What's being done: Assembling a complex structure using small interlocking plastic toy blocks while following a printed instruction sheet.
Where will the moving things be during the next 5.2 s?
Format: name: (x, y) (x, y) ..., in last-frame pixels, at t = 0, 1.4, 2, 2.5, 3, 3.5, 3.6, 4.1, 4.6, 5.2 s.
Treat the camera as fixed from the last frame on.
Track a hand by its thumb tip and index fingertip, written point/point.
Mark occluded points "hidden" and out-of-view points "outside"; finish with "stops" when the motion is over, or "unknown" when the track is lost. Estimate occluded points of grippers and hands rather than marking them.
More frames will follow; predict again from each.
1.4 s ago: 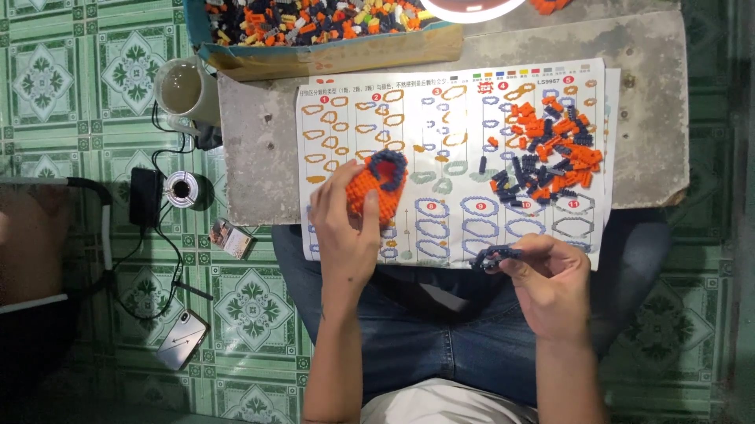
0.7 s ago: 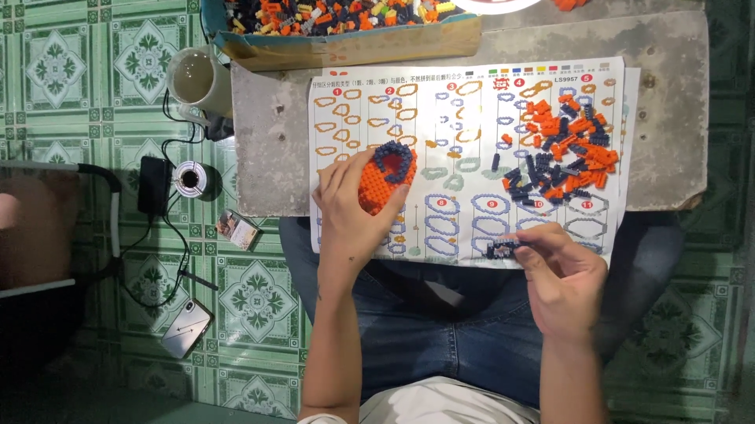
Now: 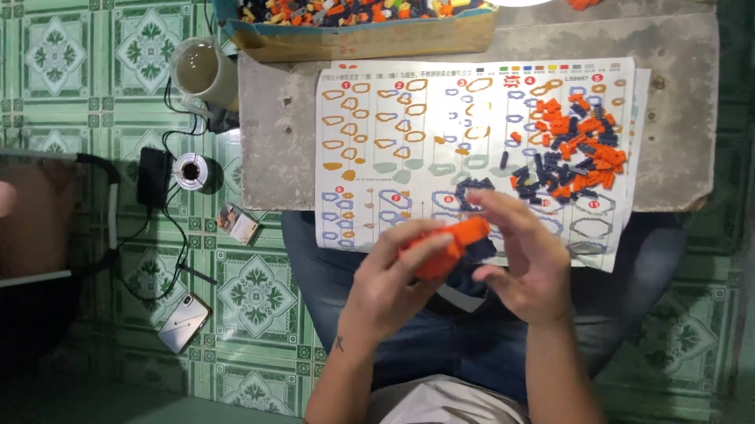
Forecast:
hollow orange and navy block assembly: (446, 250) (431, 293) (440, 280) (443, 262) (445, 248) (447, 241) (446, 240) (439, 236) (442, 251) (409, 223)
left hand: (446, 267)/(450, 235) (451, 320)/(440, 263) (459, 304)/(441, 255) (463, 285)/(440, 235) (466, 266)/(439, 221) (469, 261)/(445, 210) (467, 260)/(442, 208) (441, 250)/(435, 211) (448, 307)/(439, 226) (442, 261)/(411, 208)
right hand: (469, 273)/(479, 199) (467, 301)/(488, 279) (467, 291)/(475, 249) (458, 281)/(468, 229) (469, 261)/(467, 208) (480, 268)/(479, 215) (478, 272)/(479, 216) (476, 272)/(479, 252) (486, 281)/(488, 258) (500, 290)/(504, 268)

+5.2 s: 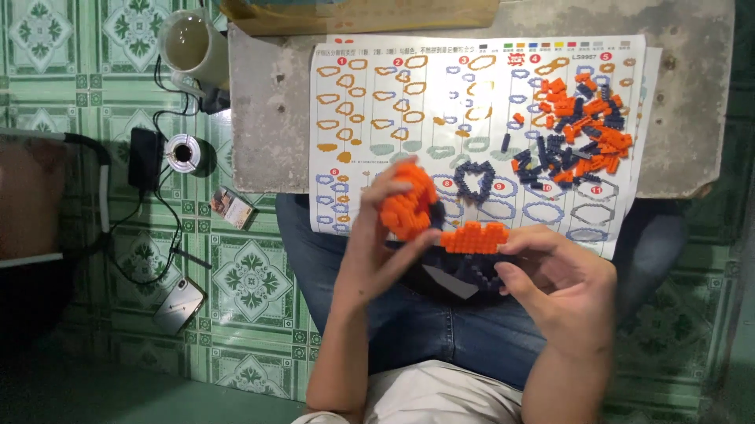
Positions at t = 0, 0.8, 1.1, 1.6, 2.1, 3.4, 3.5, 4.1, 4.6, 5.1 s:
hollow orange and navy block assembly: (409, 203) (370, 152) stops
flat orange block plate with navy loop: (474, 247) (475, 271) (464, 269) (454, 282) (454, 302) (456, 321) (454, 328) (451, 326) (451, 305) (484, 260)
left hand: (443, 244)/(411, 187) (383, 179)/(336, 128) (380, 186)/(337, 135) (446, 296)/(451, 282) (444, 308)/(450, 302) (458, 319)/(457, 312) (452, 319)/(449, 310) (460, 317)/(455, 305) (449, 317)/(456, 292) (392, 218)/(394, 181)
right hand: (501, 273)/(507, 251) (487, 291)/(511, 275) (483, 286)/(497, 270) (470, 291)/(485, 279) (470, 309)/(480, 297) (478, 339)/(489, 328) (483, 342)/(491, 334) (479, 304)/(497, 306) (483, 296)/(498, 294) (513, 266)/(519, 254)

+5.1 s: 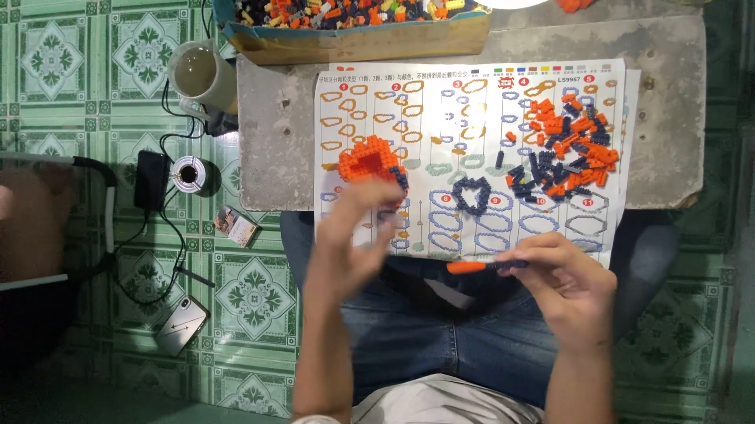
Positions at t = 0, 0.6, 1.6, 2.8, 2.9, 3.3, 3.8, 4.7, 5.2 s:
hollow orange and navy block assembly: (373, 168) (350, 158) (386, 168) (402, 163) (402, 160) (404, 165) (404, 162) (426, 170) (427, 176)
navy block ring: (471, 196) (471, 196) (471, 196) (471, 196) (471, 196) (470, 188) (491, 191) hidden hidden
flat orange block plate with navy loop: (484, 266) (504, 257) (479, 218) (488, 221) (486, 222) (473, 228) (490, 227) (448, 180) (448, 186)
left hand: (396, 227)/(397, 192) (351, 191)/(358, 129) (403, 174)/(370, 165) (411, 172)/(409, 146) (409, 169)/(409, 143) (403, 182)/(405, 147) (403, 185)/(406, 146) (427, 187)/(439, 153) (431, 192)/(442, 155)
right hand: (512, 272)/(518, 260) (532, 260)/(532, 238) (510, 198)/(500, 191) (508, 201)/(502, 197) (506, 202)/(500, 197) (490, 225)/(482, 210) (502, 227)/(499, 213) (459, 180)/(456, 169) (456, 184)/(456, 170)

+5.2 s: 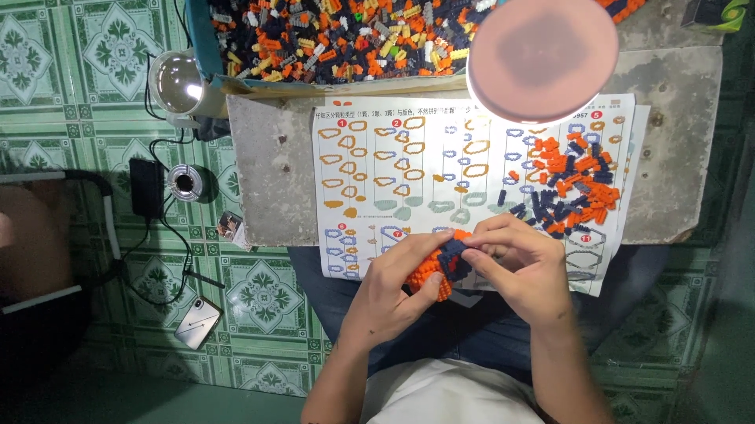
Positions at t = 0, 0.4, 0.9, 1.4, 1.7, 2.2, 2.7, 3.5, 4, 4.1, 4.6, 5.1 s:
hollow orange and navy block assembly: (439, 265) (442, 271) (445, 279) (462, 302) (462, 296) (453, 303) (460, 291) (445, 340) (456, 329) (459, 327) (471, 342) (471, 324)
left hand: (442, 276)/(453, 234) (453, 293)/(440, 243) (452, 299)/(444, 249) (467, 317)/(464, 276) (464, 316)/(461, 268) (465, 318)/(458, 281) (477, 320)/(468, 265) (465, 374)/(458, 334) (468, 372)/(456, 322) (462, 365)/(449, 308) (485, 368)/(461, 309) (477, 367)/(459, 309)
right hand: (465, 252)/(464, 239) (474, 281)/(481, 265) (476, 292)/(487, 278) (473, 328)/(472, 278) (468, 321)/(470, 264) (475, 320)/(479, 311) (485, 315)/(485, 250) (467, 336)/(454, 294) (493, 319)/(479, 286) (513, 345)/(487, 279) (499, 366)/(493, 298) (483, 332)/(492, 281)

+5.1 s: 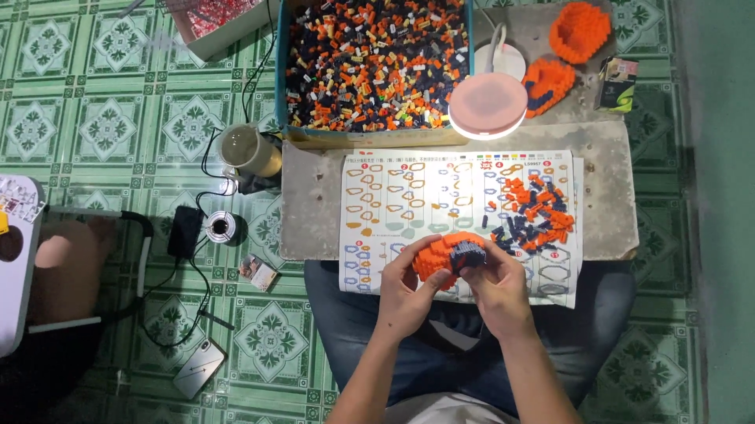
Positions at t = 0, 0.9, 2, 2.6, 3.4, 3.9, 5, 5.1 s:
hollow orange and navy block assembly: (451, 258) (455, 254) (447, 282) (454, 305) (452, 295) (455, 297) (452, 287) (453, 290)
left hand: (454, 272)/(440, 235) (465, 284)/(435, 227) (471, 322)/(439, 257) (463, 335)/(457, 293) (452, 318)/(448, 280) (455, 320)/(451, 278) (452, 303)/(446, 265) (450, 307)/(443, 272)
right hand: (461, 273)/(466, 239) (478, 260)/(463, 253) (443, 305)/(465, 272) (444, 331)/(467, 297) (443, 314)/(454, 277) (442, 316)/(464, 288) (460, 306)/(460, 261) (460, 311)/(464, 269)

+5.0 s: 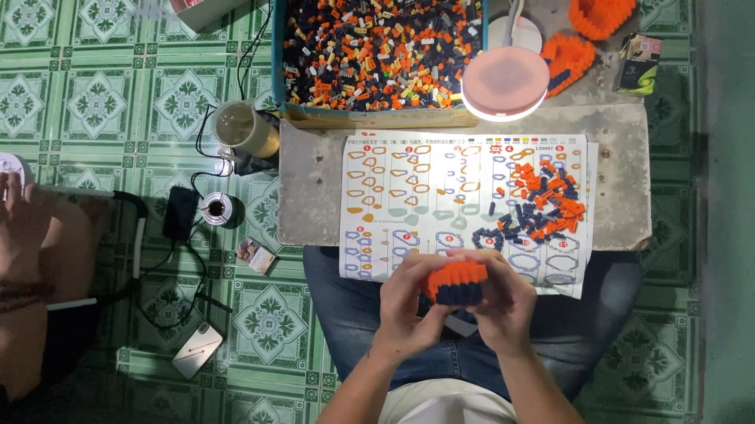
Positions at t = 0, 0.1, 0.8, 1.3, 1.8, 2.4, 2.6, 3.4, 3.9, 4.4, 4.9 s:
hollow orange and navy block assembly: (457, 284) (457, 287) (462, 264) (460, 258) (463, 258) (467, 264) (457, 265) (462, 273) (462, 267) stops
left hand: (456, 301)/(450, 262) (454, 304)/(447, 268) (452, 300)/(440, 245) (454, 291)/(444, 242) (451, 289)/(450, 244) (453, 295)/(456, 255) (472, 297)/(447, 241) (463, 307)/(456, 236) (446, 299)/(450, 250) (446, 295)/(449, 246) (438, 291)/(442, 245)
right hand: (464, 304)/(464, 256) (465, 309)/(469, 265) (486, 281)/(507, 231) (465, 283)/(461, 263) (461, 285)/(464, 274) (461, 284)/(455, 274) (465, 296)/(461, 296) (449, 300)/(453, 275) (454, 294)/(448, 274) (456, 292)/(450, 272) (453, 290)/(448, 265)

